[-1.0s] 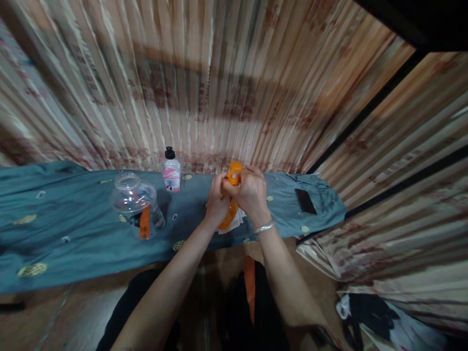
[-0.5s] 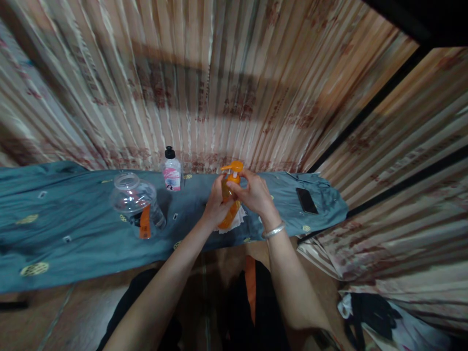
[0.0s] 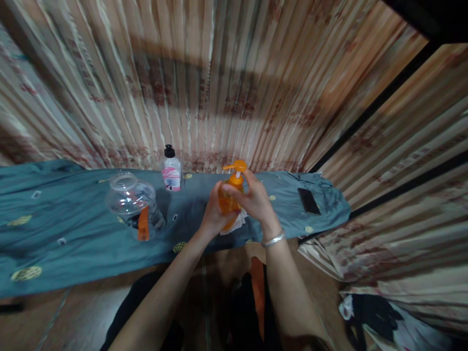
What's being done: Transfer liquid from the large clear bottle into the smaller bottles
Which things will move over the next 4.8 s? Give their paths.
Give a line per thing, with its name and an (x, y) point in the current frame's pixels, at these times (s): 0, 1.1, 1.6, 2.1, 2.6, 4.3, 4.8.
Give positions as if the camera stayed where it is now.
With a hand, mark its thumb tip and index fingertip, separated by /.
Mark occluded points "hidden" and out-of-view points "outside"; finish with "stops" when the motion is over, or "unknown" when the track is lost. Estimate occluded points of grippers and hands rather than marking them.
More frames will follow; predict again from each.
orange pump bottle: (231, 198) (229, 197) (229, 197) (226, 198) (204, 196) (204, 194) (215, 195)
white tissue: (238, 222) (238, 222) (238, 222) (238, 222) (230, 216) (218, 179) (232, 179)
left hand: (241, 210)/(224, 183) (238, 216)/(222, 188) (238, 215)/(223, 188) (234, 215)/(219, 192) (216, 212)/(199, 193) unknown
right hand: (224, 184)/(230, 177) (227, 179)/(236, 178) (229, 180)/(230, 178) (238, 181)/(241, 170) (233, 211)/(239, 205) (215, 188)/(209, 179) (229, 193)/(229, 174)

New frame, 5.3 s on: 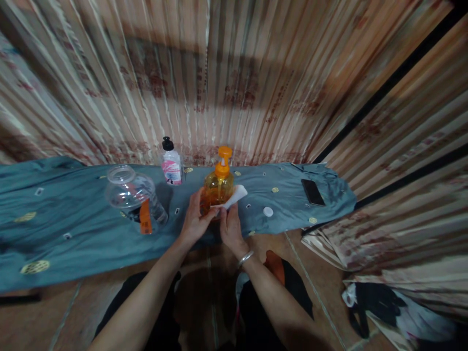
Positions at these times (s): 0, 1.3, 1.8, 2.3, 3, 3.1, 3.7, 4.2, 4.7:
white tissue: (234, 197) (235, 174) (236, 176) (225, 183) (234, 185) (234, 192) (241, 184) (238, 199) (230, 198)
right hand: (222, 208)/(226, 196) (219, 193)/(224, 179) (228, 193)/(231, 175) (213, 206)/(230, 181) (218, 206)/(240, 183) (217, 212)/(236, 189) (234, 197)/(242, 178) (238, 185)/(227, 195) (231, 193)/(222, 198)

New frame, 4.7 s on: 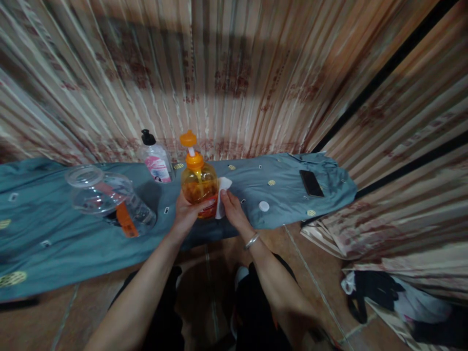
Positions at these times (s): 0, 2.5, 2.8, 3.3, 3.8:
orange pump bottle: hidden (191, 181) (180, 181) (211, 165) (247, 156)
white tissue: (222, 195) (231, 189) (220, 199) stops
right hand: (222, 189)/(213, 195) (232, 196)/(229, 188) (216, 208)/(220, 189) (200, 206)/(230, 175) (235, 182)/(252, 167)

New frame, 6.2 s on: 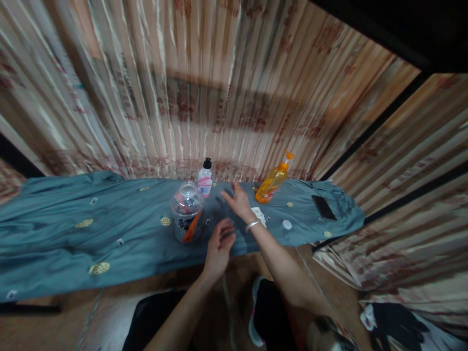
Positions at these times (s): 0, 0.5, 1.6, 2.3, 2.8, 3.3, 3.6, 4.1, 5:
white tissue: (258, 215) (258, 215) (258, 215) (258, 215) (253, 213) (248, 211) (244, 214) (262, 219) (262, 219)
small clear bottle with pink label: (205, 182) (205, 183) (232, 229) (235, 228) (234, 227) (227, 227) (226, 226) (229, 226) (231, 226)
black bottle cap: (208, 164) (208, 166) (238, 202) (245, 205) (243, 204) (231, 204) (230, 204) (236, 205) (242, 204)
left hand: (235, 232)/(230, 221) (231, 228)/(222, 215) (242, 240)/(224, 214) (243, 242)/(223, 212) (242, 242)/(221, 212) (237, 239)/(217, 211) (237, 239)/(217, 211) (239, 239)/(218, 210) (241, 241)/(221, 211)
right hand: (221, 192)/(230, 180) (198, 168)/(203, 168) (230, 210)/(224, 206) (241, 212)/(234, 203) (243, 209)/(236, 201) (250, 216)/(250, 215) (246, 221)/(241, 218) (252, 200)/(244, 200) (238, 211)/(234, 199)

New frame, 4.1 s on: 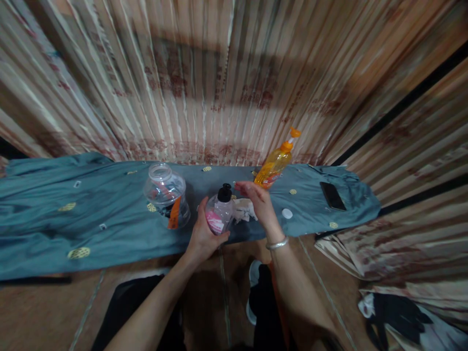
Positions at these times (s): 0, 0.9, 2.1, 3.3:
black bottle cap: (224, 193) (225, 193) (225, 192) (273, 212)
right hand: (243, 187)/(235, 187) (220, 201)/(220, 186) (221, 199)/(224, 191) (273, 214)/(273, 205)

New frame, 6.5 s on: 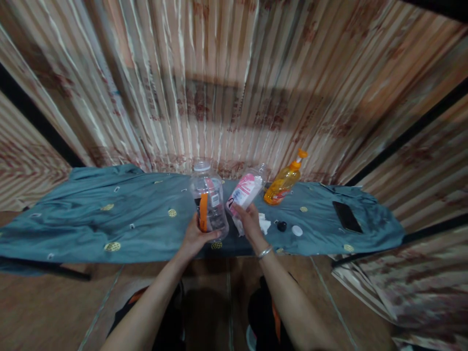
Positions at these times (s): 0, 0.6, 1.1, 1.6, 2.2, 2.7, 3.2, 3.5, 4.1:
small clear bottle with pink label: (246, 191) (259, 183) (259, 184) (259, 200) (254, 199) (250, 196) (250, 198) (248, 198) (247, 201)
large clear bottle with orange and black label: (209, 202) (237, 193) (234, 200) (223, 199) (210, 197) (206, 198) (199, 197) stops
left hand: (220, 230)/(209, 214) (221, 212)/(222, 208) (214, 212)/(225, 209) unknown
right hand: (232, 204)/(235, 202) (241, 198)/(243, 199) (241, 199)/(244, 199) (254, 216)/(259, 210) (252, 215)/(258, 202) (251, 215)/(257, 202) (252, 216)/(257, 203) (250, 217)/(256, 203) (243, 220)/(251, 202)

